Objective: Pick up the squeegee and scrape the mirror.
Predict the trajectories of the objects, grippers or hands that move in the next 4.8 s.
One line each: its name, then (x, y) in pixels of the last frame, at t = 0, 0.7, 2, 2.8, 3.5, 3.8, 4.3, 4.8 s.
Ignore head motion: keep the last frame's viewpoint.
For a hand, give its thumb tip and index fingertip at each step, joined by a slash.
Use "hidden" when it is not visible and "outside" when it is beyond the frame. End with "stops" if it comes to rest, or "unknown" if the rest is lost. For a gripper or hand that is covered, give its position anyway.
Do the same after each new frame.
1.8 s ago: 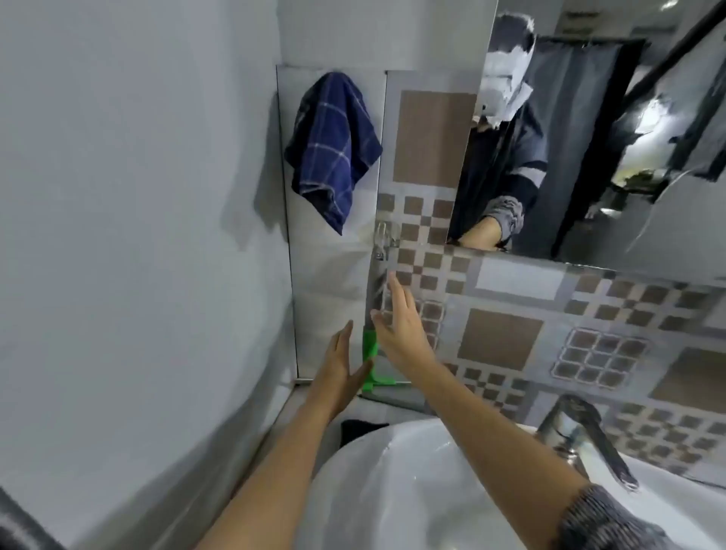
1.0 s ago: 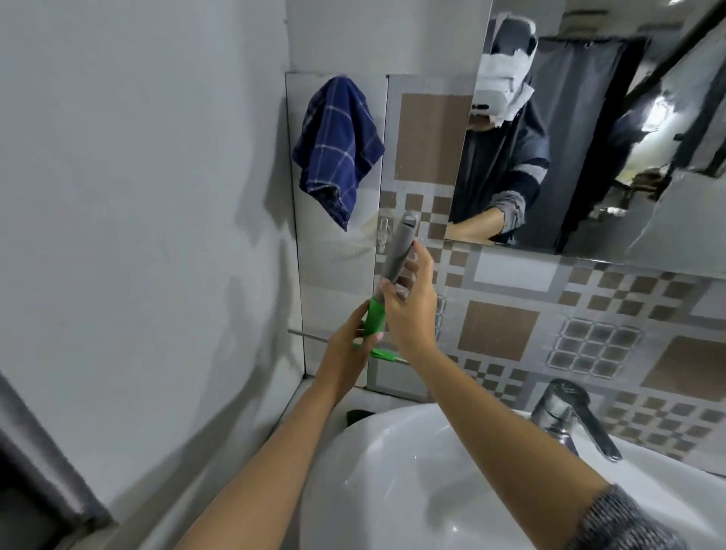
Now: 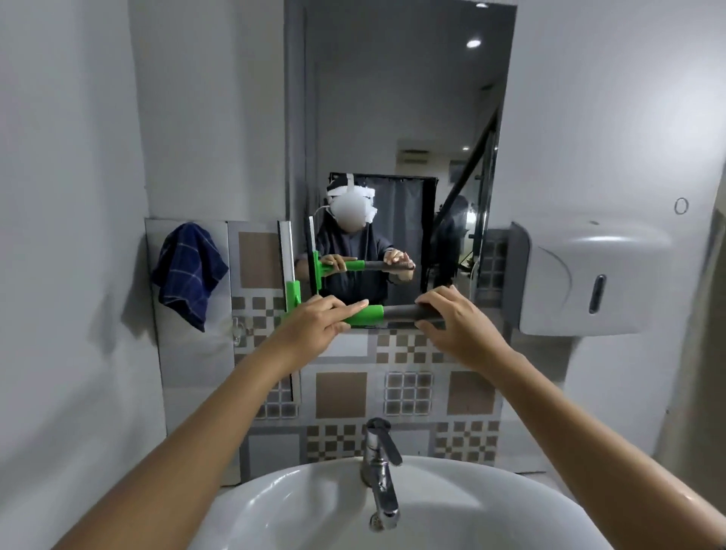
green and grey squeegee: (363, 314) (404, 247) (339, 64) (450, 76) (458, 125) (442, 157) (378, 165) (342, 166)
left hand: (346, 320)/(363, 287) (393, 250)/(393, 230) (338, 236)/(326, 193) (336, 240)/(323, 197) (331, 240)/(322, 196) (330, 241)/(321, 199) (323, 249)/(316, 208) (320, 258)/(310, 219)
right hand: (421, 321)/(417, 303) (422, 257)/(419, 238) (360, 62)/(349, 49) (477, 89)/(472, 69) (466, 144)/(468, 145) (440, 172)/(441, 183) (370, 179)/(369, 193) (345, 188)/(357, 184)

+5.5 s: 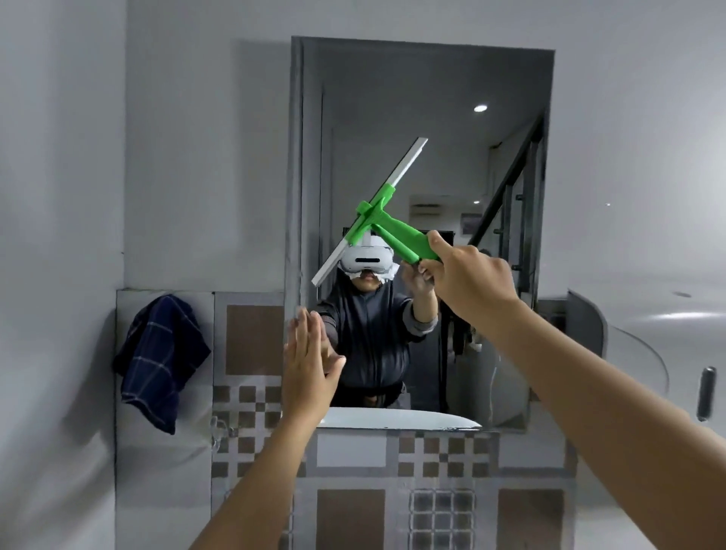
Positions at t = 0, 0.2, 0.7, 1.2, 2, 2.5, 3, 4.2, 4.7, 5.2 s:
green and grey squeegee: (406, 236) (440, 241) (480, 266) (489, 301) (421, 335) (380, 319) (351, 294) (445, 312) (489, 364) (484, 400)
left hand: (345, 358)/(311, 311) (345, 362)/(311, 312) (351, 356)/(310, 312) (347, 362)/(315, 316) (328, 393)/(311, 338) (326, 397)/(310, 345) (327, 398)/(312, 349) (334, 404)/(311, 361) (335, 403)/(310, 359) (306, 286)/(288, 252)
right hand: (428, 252)/(433, 223) (466, 255)/(465, 223) (505, 284)/(507, 252) (502, 332)/(515, 306) (401, 347)/(393, 364) (357, 336)/(377, 338) (344, 326)/(371, 306) (479, 343)/(478, 305) (506, 397)/(520, 364) (484, 435)/(507, 413)

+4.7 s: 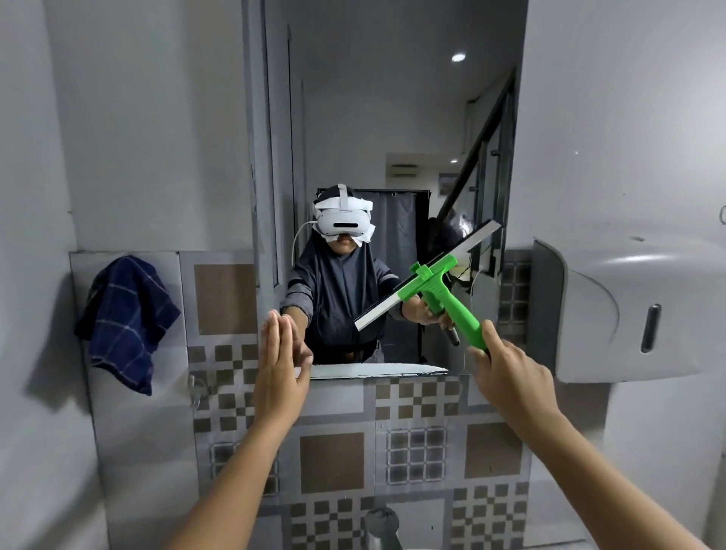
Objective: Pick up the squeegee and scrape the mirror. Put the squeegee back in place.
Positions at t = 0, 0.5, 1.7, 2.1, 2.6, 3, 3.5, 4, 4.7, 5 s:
green and grey squeegee: (458, 311) (450, 344) (327, 370) (308, 379) (335, 383) (411, 386) (447, 411) (450, 442) (298, 450) (217, 451)
left hand: (312, 357)/(285, 315) (276, 242)/(255, 206) (276, 251)/(268, 205) (276, 252)/(267, 207) (283, 284)/(267, 243) (293, 301)/(270, 263) (300, 314)/(273, 277) (309, 345)/(300, 314) (284, 433)/(306, 395) (225, 454)/(236, 415)
right hand: (473, 341)/(487, 310) (453, 375)/(474, 355) (320, 392)/(322, 406) (304, 409)/(336, 389) (350, 435)/(366, 401) (425, 426)/(438, 395) (454, 441)/(470, 415) (455, 479)/(464, 461) (341, 433)/(331, 396) (288, 414)/(309, 369)

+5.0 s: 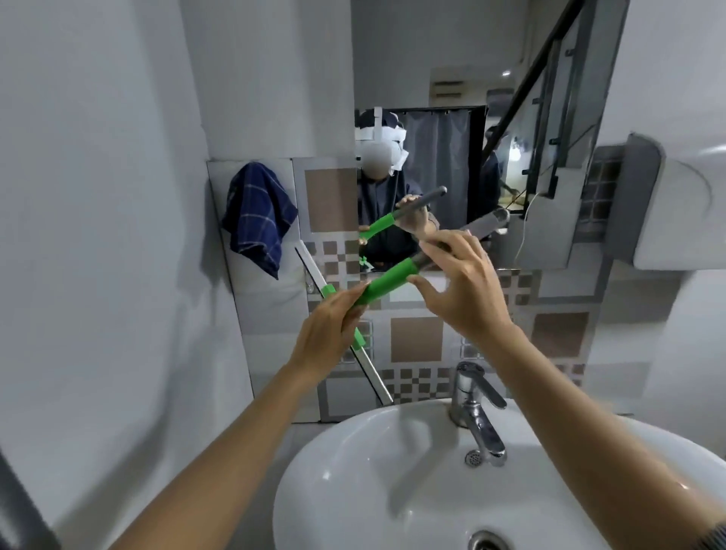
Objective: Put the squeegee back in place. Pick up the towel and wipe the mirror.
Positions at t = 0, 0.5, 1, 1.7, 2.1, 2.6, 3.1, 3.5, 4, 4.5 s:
green and grey squeegee: (386, 281) (331, 313) (298, 349) (307, 380) (309, 378) (311, 376) (321, 363) stops
blue plaid towel: (259, 215) (259, 215) (259, 215) (259, 215) (259, 215) (259, 215) (259, 215) (262, 222) (275, 225) (313, 239)
left hand: (362, 306)/(367, 280) (320, 336)/(319, 308) (307, 368)/(294, 336) (314, 397)/(299, 368) (318, 393)/(301, 365) (315, 390)/(303, 362) (251, 274)/(251, 261) (244, 172)/(233, 152) (262, 188)/(255, 159) (298, 206)/(278, 189)
right hand: (412, 275)/(425, 243) (338, 287)/(380, 242) (297, 330)/(318, 285) (303, 362)/(315, 327) (306, 361)/(317, 326) (308, 362)/(318, 326) (312, 282)/(310, 257) (276, 194)/(273, 179) (279, 159)/(265, 158) (319, 148)/(301, 143)

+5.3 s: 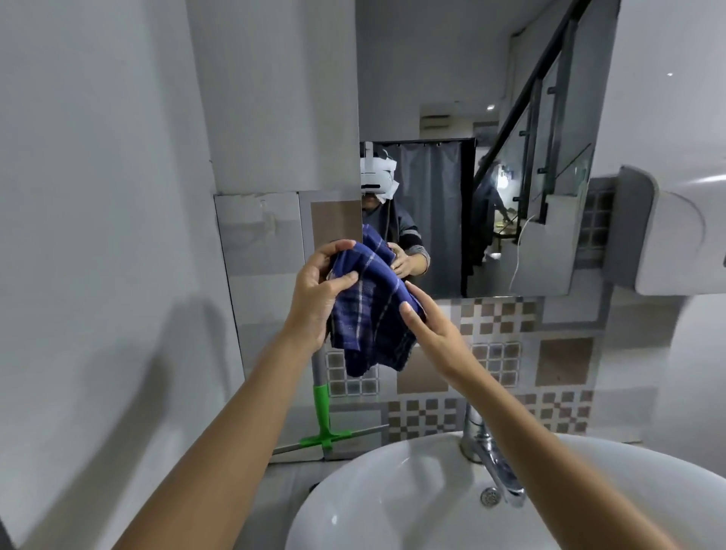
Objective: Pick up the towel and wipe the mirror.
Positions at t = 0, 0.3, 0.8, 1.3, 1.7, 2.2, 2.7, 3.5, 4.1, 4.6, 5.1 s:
blue plaid towel: (370, 308) (374, 327) (455, 340) (468, 332) (454, 218) (446, 19) (449, 36) outside outside (555, 4) (405, 49)
left hand: (359, 277)/(357, 246) (358, 297)/(354, 265) (431, 329)/(423, 290) (442, 305)/(431, 290) (430, 179)/(421, 157) outside (423, 2)/outside (399, 84)/(381, 41) (399, 91)/(377, 49) (400, 98)/(380, 54) (399, 163)/(382, 122)
right hand: (400, 306)/(402, 282) (394, 313)/(400, 284) (488, 302)/(485, 283) (505, 289)/(502, 277) (497, 169)/(497, 154) outside outside outside outside outside (375, 57)/(374, 12)

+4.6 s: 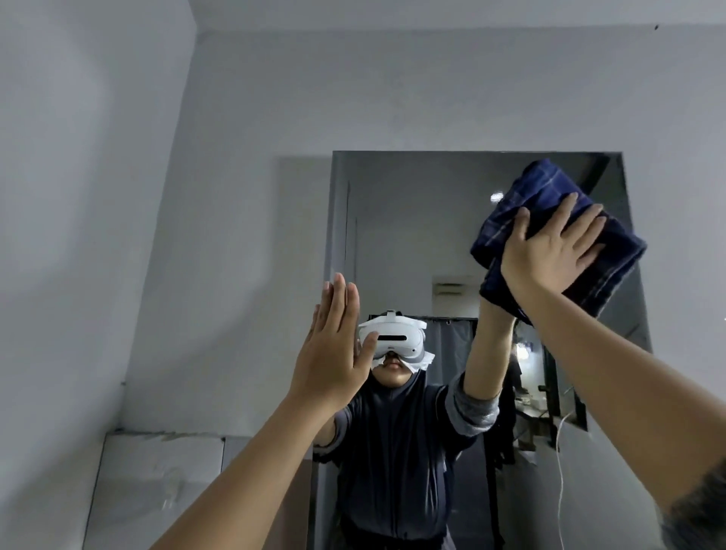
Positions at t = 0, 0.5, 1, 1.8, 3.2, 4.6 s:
blue plaid towel: (556, 240) (385, 273) (606, 307) (386, 358) (369, 522) outside
left hand: (374, 329)/(350, 280) (370, 413)/(348, 357) (373, 421)/(347, 363) (388, 524)/(350, 453) (367, 334)/(354, 286) (374, 387)/(352, 338)
right hand: (524, 207)/(576, 192) (344, 283)/(347, 240) (555, 283)/(586, 247) (349, 385)/(338, 335) outside/(326, 500) outside

